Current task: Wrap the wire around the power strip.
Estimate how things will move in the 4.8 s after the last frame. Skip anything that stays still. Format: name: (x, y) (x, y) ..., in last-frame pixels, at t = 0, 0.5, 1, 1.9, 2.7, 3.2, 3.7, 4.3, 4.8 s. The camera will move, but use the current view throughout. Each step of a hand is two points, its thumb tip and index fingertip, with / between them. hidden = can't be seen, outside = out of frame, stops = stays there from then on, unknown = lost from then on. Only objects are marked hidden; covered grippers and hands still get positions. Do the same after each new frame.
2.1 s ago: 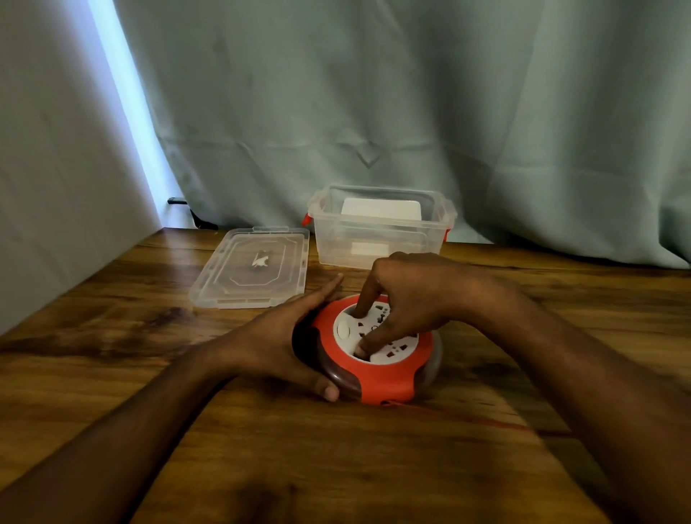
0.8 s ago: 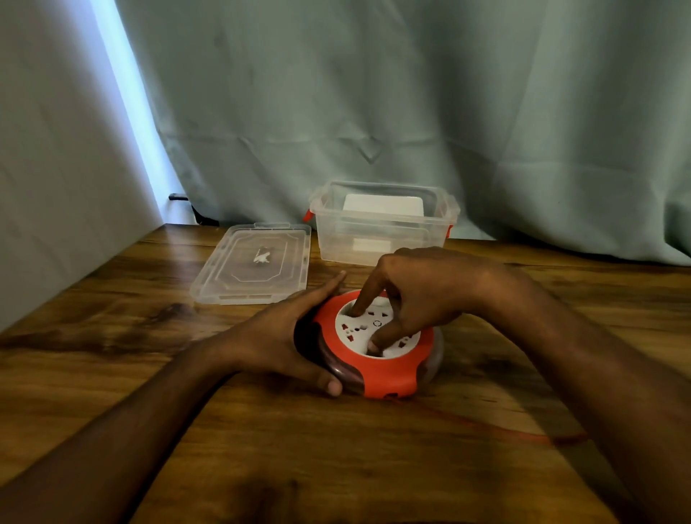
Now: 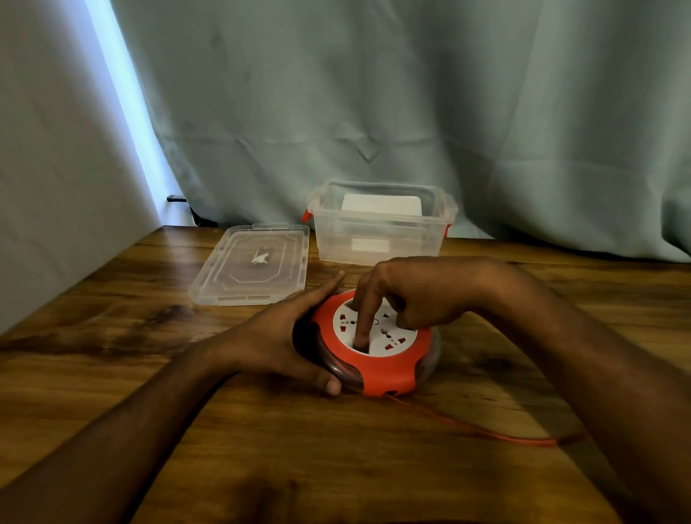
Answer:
right hand: (395, 321)/(348, 335) (370, 345)/(343, 312) (381, 327)/(364, 310) (398, 338)/(344, 335) (380, 321)/(368, 303) (399, 325)/(348, 336) (367, 347)/(343, 307) (400, 333)/(362, 334) (397, 326)/(350, 338)

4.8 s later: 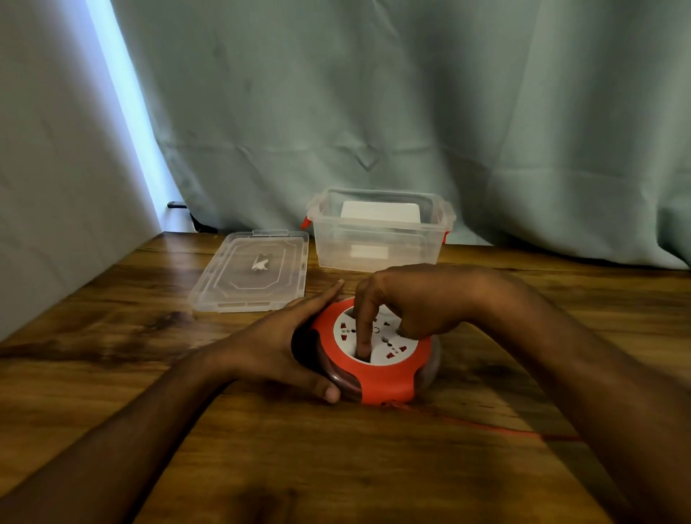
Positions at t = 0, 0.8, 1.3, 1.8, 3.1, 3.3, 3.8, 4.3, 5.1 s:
right hand: (396, 333)/(349, 345) (362, 351)/(344, 314) (397, 329)/(359, 341) (396, 332)/(348, 349) (398, 330)/(365, 336) (397, 332)/(356, 350) (394, 341)/(339, 342) (364, 354)/(342, 312) (398, 339)/(355, 343)

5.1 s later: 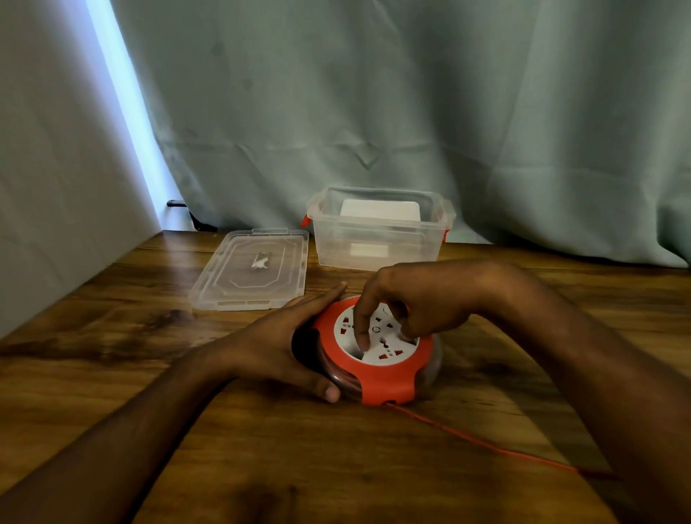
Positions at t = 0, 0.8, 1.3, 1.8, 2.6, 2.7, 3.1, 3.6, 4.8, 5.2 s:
right hand: (398, 336)/(356, 340) (368, 357)/(341, 315) (390, 330)/(368, 328) (398, 328)/(357, 351) (369, 360)/(345, 320) (364, 357)/(348, 319) (397, 330)/(362, 334) (397, 331)/(351, 347) (385, 334)/(361, 319) (396, 333)/(361, 346)

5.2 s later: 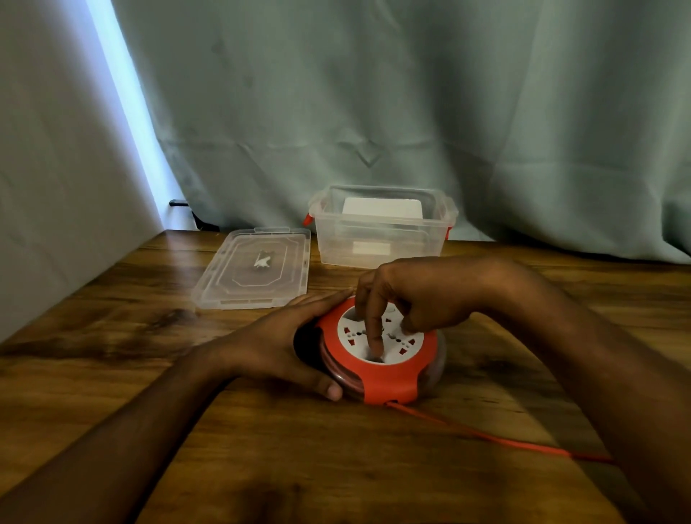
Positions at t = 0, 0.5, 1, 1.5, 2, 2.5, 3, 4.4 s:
right hand: (399, 332)/(364, 344) (399, 327)/(360, 343) (400, 335)/(358, 349) (372, 358)/(342, 319) (345, 346)/(367, 306) (355, 328)/(374, 309) (413, 338)/(363, 332) (354, 335)/(373, 310)

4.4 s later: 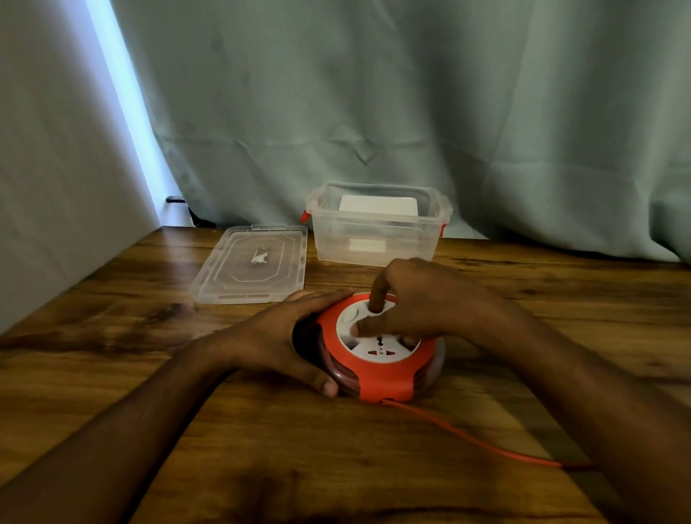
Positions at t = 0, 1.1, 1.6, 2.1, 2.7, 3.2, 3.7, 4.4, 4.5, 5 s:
right hand: (350, 328)/(369, 304) (373, 359)/(340, 316) (359, 352)/(348, 308) (342, 329)/(368, 294) (393, 335)/(355, 309) (382, 356)/(369, 307) (354, 349)/(388, 330) (400, 341)/(357, 289) (399, 344)/(359, 283) (375, 356)/(396, 320)

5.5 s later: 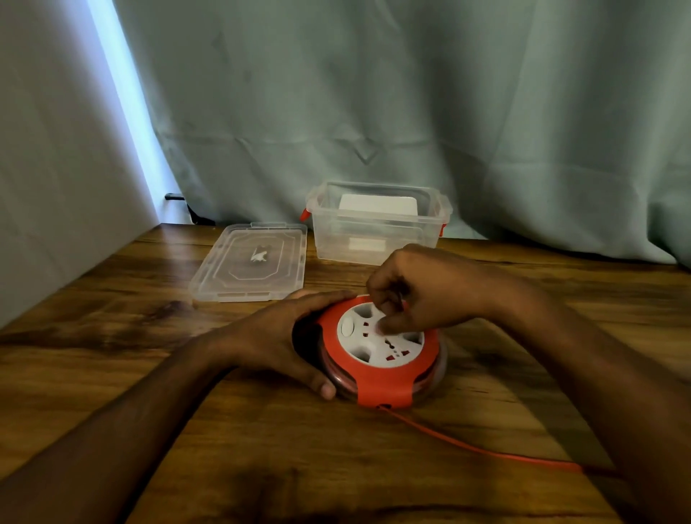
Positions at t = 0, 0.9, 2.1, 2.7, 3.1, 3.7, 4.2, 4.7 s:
left hand: (332, 395)/(357, 289) (330, 396)/(358, 290) (332, 395)/(359, 289) (334, 393)/(357, 287) (331, 399)/(360, 290) (351, 400)/(362, 292) (348, 398)/(357, 282) (352, 391)/(357, 281)
right hand: (374, 328)/(385, 316) (383, 356)/(384, 318) (400, 341)/(360, 282) (377, 353)/(396, 319) (362, 360)/(396, 331) (356, 346)/(382, 317) (351, 342)/(382, 312) (393, 334)/(360, 296)

